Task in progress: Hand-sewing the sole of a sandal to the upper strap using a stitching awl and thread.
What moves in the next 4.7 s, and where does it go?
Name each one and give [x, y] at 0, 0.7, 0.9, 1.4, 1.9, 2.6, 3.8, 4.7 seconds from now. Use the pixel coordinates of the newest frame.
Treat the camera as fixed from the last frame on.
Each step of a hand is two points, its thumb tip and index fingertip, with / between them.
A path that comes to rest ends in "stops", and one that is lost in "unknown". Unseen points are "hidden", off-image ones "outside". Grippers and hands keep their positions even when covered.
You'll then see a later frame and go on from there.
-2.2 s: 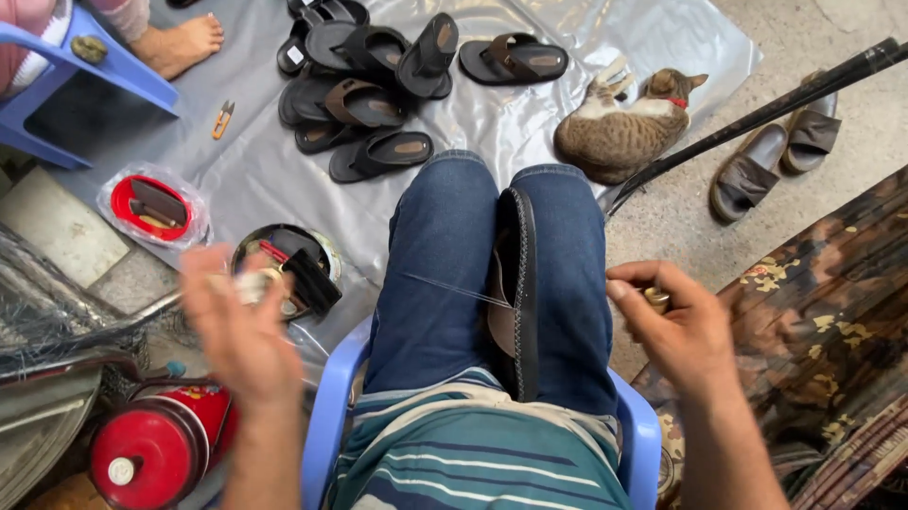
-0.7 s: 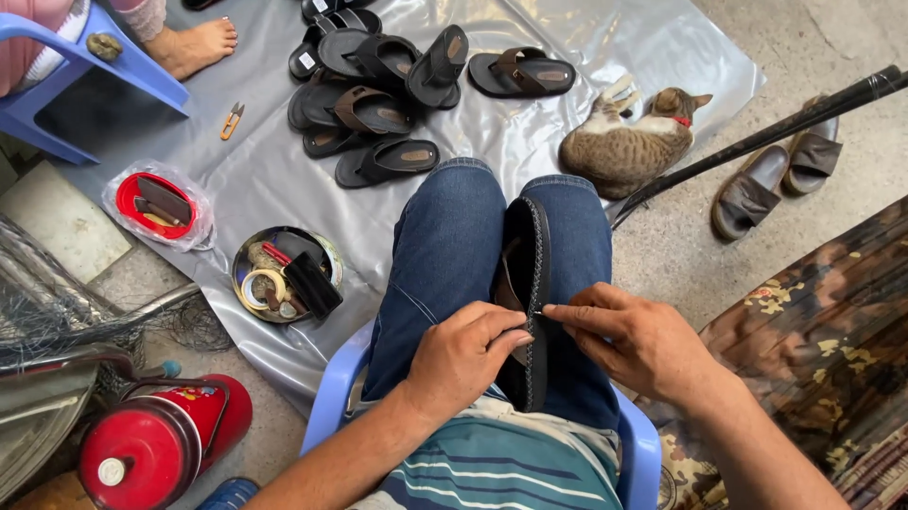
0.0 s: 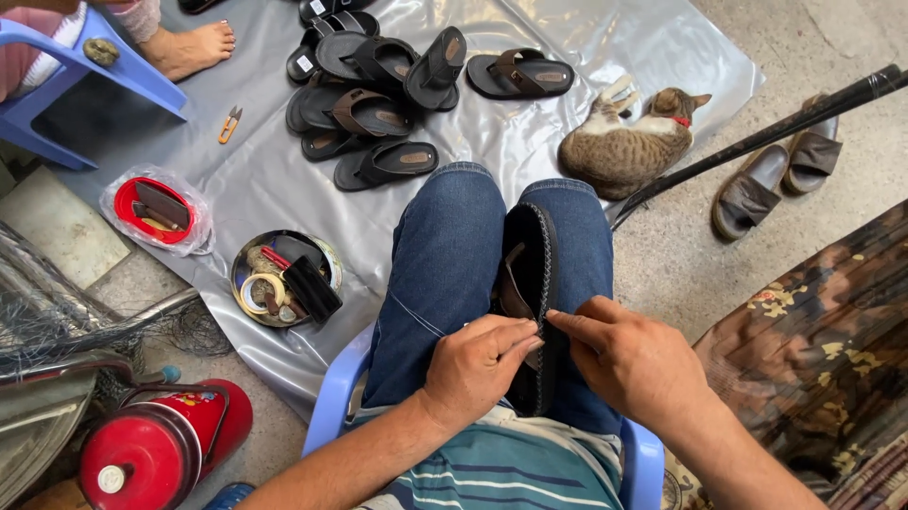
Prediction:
brass-handled stitching awl: [540, 320] [539, 320] [540, 318] [535, 317] [534, 315] [535, 315] [568, 326] [834, 297]
thin sewing thread: [417, 316] [417, 316] [417, 316] [417, 316] [529, 313] [526, 315] [516, 315] [542, 323]
left hand: [537, 343]/[536, 326] [533, 344]/[530, 323] [534, 343]/[530, 324] [522, 344]/[524, 325] [517, 343]/[522, 345] [517, 332]/[530, 301] [499, 346]/[508, 295] [469, 333]/[484, 317]
right hand: [573, 343]/[551, 313] [565, 330]/[546, 316] [563, 331]/[546, 316] [557, 337]/[543, 316] [563, 341]/[543, 316] [555, 341]/[540, 315] [531, 331]/[526, 331] [823, 260]/[831, 235]

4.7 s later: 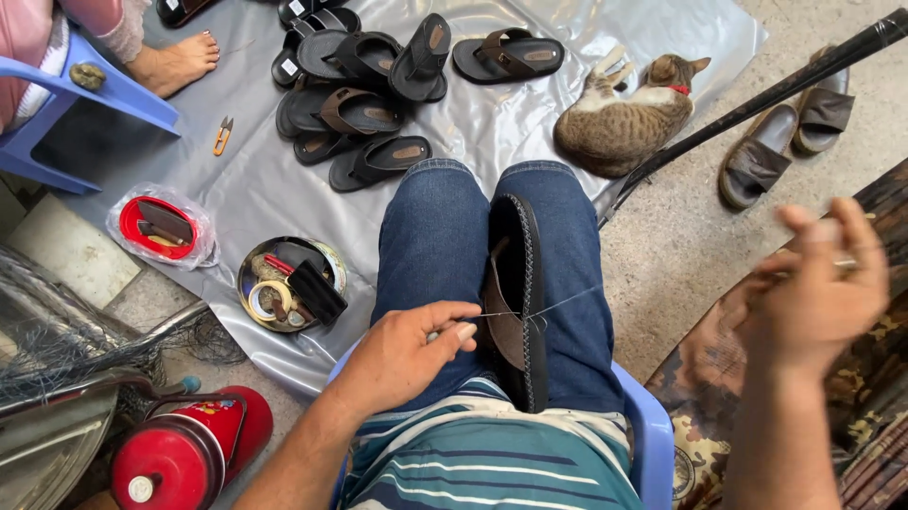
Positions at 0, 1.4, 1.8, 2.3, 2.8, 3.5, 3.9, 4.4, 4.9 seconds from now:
brass-handled stitching awl: [840, 264] [595, 322] [612, 269] [531, 310] hidden hidden hidden hidden hidden
thin sewing thread: [536, 313] [534, 319] [458, 296] [425, 307] [395, 318] stops
left hand: [462, 329]/[478, 311] [509, 325]/[518, 292] [339, 268]/[355, 242] [513, 338]/[513, 306] [518, 326]/[515, 315] [534, 322]/[536, 312] [532, 324]/[537, 311] [514, 328]/[518, 323] [521, 329]/[528, 322]
right hand: [827, 225]/[835, 198] [564, 327]/[566, 322] [617, 276]/[593, 254] [569, 325]/[539, 312] [568, 323]/[538, 308] [568, 314]/[546, 304] [561, 314]/[546, 304] [552, 331]/[541, 318] [558, 335]/[542, 321]

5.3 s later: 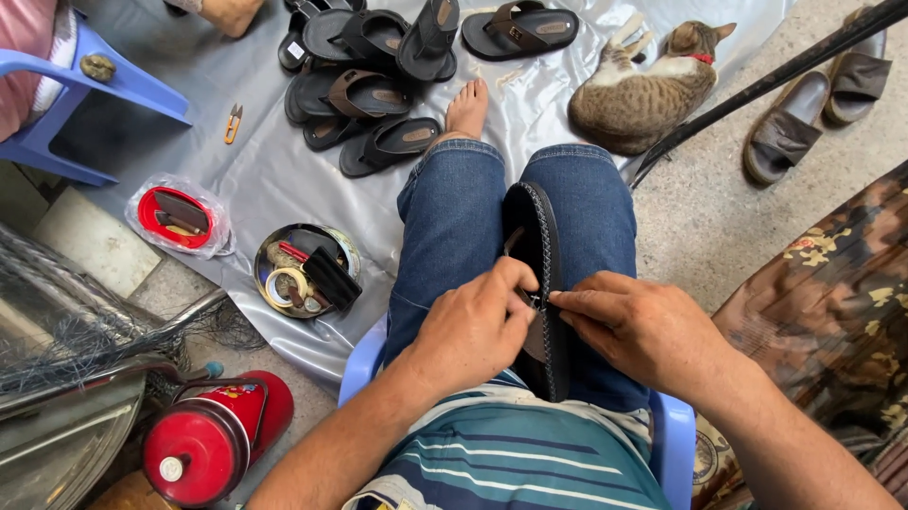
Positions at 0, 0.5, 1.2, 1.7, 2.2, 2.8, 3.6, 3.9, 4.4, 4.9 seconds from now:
brass-handled stitching awl: [542, 299] [588, 299] [601, 315] [594, 303] [595, 304] [597, 306] [602, 308] [605, 306] [606, 306] [574, 287]
thin sewing thread: [531, 299] [567, 301] [531, 309] [529, 304] [531, 305] [550, 305] [553, 303] [554, 302] [548, 298] [500, 300]
left hand: [525, 316]/[531, 282] [530, 304]/[553, 290] [507, 338]/[512, 299] [504, 310]/[515, 297] [472, 338]/[489, 326] [533, 338]/[526, 294] [550, 318]/[530, 291] [542, 319]/[530, 289] [520, 292]/[536, 277] [441, 286]/[450, 252]
right hand: [572, 318]/[554, 303] [631, 339]/[596, 291] [563, 320]/[568, 330] [557, 313]/[555, 314] [601, 302]/[586, 271] [572, 304]/[567, 296] [573, 303]/[567, 296] [573, 299]/[566, 293] [573, 298]/[569, 293] [593, 311]/[565, 276]

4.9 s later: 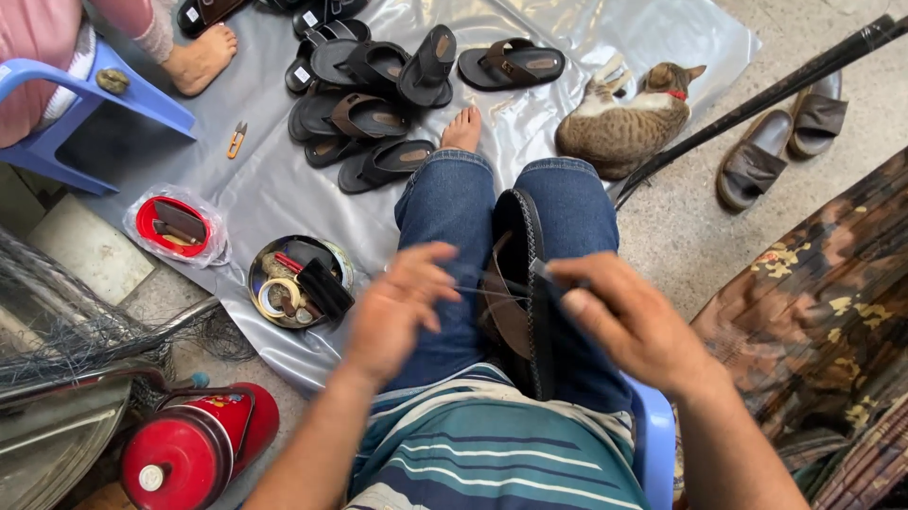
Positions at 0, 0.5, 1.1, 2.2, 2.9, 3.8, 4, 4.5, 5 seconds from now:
brass-handled stitching awl: [556, 276] [540, 294] hidden hidden hidden [564, 289] [566, 290] hidden hidden
thin sewing thread: [490, 292] [501, 296] [408, 295] [408, 295] [525, 293] [548, 295] [555, 291] [550, 298] [561, 309]
left hand: [435, 280]/[444, 249] [499, 308]/[489, 273] [528, 305]/[535, 294] [523, 309]/[529, 297] [520, 311]/[527, 296] [512, 292]/[534, 263] [526, 326]/[520, 264] [544, 322]/[532, 266] [477, 294]/[481, 293]
right hand: [573, 296]/[548, 267] [573, 311]/[548, 295] [578, 312]/[549, 289] [559, 308]/[546, 294] [557, 312]/[540, 296] [608, 321]/[577, 281] [579, 308]/[578, 252] [608, 274]/[579, 321] [865, 357]/[878, 332]

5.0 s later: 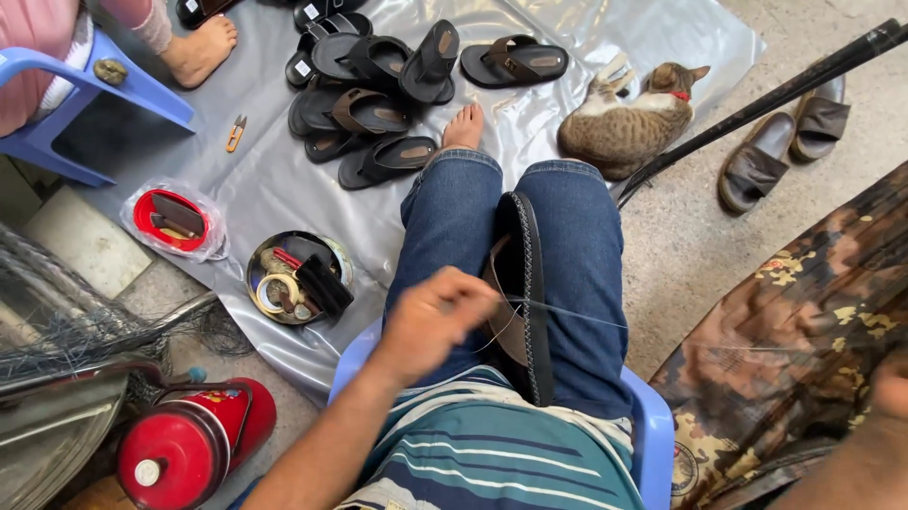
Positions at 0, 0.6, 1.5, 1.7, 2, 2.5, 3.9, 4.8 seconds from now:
black sandal with brown strap: [519, 296] [519, 292] [473, 297] [472, 296] [474, 295] [480, 290] [477, 297] [475, 297]
brass-handled stitching awl: hidden [554, 382] [494, 300] [486, 286] [487, 288] hidden hidden [491, 286]
thin sewing thread: [560, 310] [428, 285] stops
left hand: [477, 296]/[481, 294] [523, 342]/[510, 272] [461, 320]/[459, 263] [458, 320]/[453, 259] [465, 318]/[459, 259] [485, 312]/[478, 255] [465, 313]/[473, 262] [469, 317]/[458, 258]
right hand: [863, 361]/[876, 337] [522, 394]/[551, 347] [518, 313]/[491, 292] [509, 301]/[495, 284] [515, 300]/[497, 285] [524, 297]/[504, 282] [501, 294]/[490, 281] [500, 297]/[499, 281]

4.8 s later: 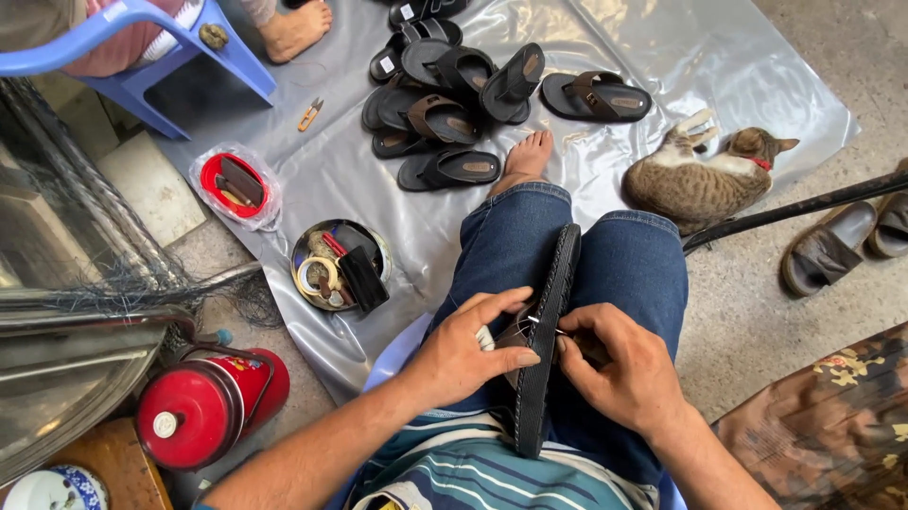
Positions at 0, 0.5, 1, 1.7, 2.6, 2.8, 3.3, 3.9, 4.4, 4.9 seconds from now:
brass-handled stitching awl: [556, 331] [541, 324] [538, 323] hidden [587, 332] [590, 319] [591, 340] [594, 342] hidden hidden
thin sewing thread: [519, 327] [524, 355] [542, 326] hidden hidden [604, 347] [597, 346] [604, 351] [608, 355] [606, 359]
left hand: [529, 358]/[527, 295] [483, 372]/[492, 373] [507, 330]/[510, 314] [501, 348]/[556, 300] [555, 359]/[565, 307] [564, 359]/[566, 307] [564, 360]/[564, 306] [560, 375]/[565, 305] [550, 373]/[566, 300] [543, 370]/[525, 270]
right hand: [564, 345]/[566, 329] [564, 355]/[561, 329] [561, 352]/[557, 330] [570, 363]/[551, 333] [621, 382]/[607, 323] [608, 371]/[607, 317] [597, 371]/[608, 316] [580, 346]/[582, 303] [741, 363]/[732, 383] outside

